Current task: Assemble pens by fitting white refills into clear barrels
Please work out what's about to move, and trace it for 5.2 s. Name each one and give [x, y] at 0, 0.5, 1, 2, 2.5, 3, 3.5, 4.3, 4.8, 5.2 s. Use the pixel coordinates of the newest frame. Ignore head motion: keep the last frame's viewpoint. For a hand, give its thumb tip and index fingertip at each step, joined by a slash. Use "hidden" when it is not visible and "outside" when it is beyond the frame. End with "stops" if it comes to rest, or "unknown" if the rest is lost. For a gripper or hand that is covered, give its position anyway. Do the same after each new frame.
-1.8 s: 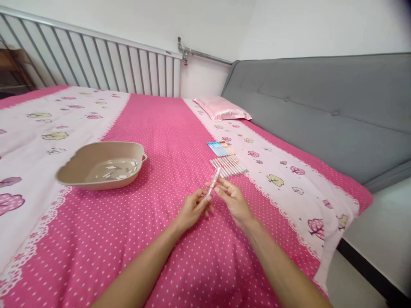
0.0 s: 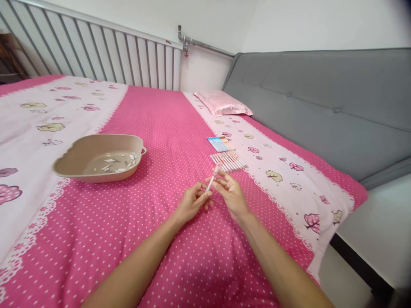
left hand: [212, 192]/[211, 193] [212, 191]/[210, 192] [213, 193]/[211, 194] [207, 187]/[217, 196] [211, 193]/[212, 204] [212, 194]/[211, 198] [211, 193]/[216, 200] [211, 193]/[219, 197] [214, 195]/[212, 205] [213, 197]/[210, 204]

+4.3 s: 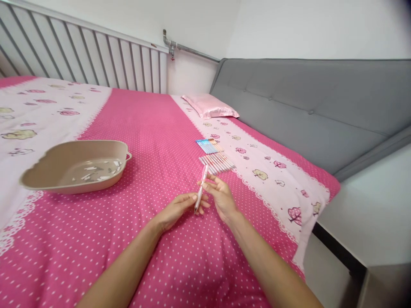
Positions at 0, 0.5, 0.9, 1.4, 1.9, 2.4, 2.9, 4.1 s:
pink and white pen: [202, 188] [200, 188] [198, 188] [197, 189] [181, 177] [180, 178] [197, 173] [203, 168]
left hand: [199, 197]/[208, 201] [202, 199]/[201, 208] [202, 200]/[200, 208] [202, 201]/[200, 207] [189, 186]/[191, 186] [188, 185]/[191, 184] [186, 183]/[189, 184] [185, 182]/[189, 189]
right hand: [203, 184]/[205, 176] [200, 185]/[202, 178] [198, 185]/[201, 179] [196, 186]/[200, 181] [190, 195]/[194, 188] [191, 194]/[190, 197] [204, 186]/[202, 189] [210, 175]/[208, 182]

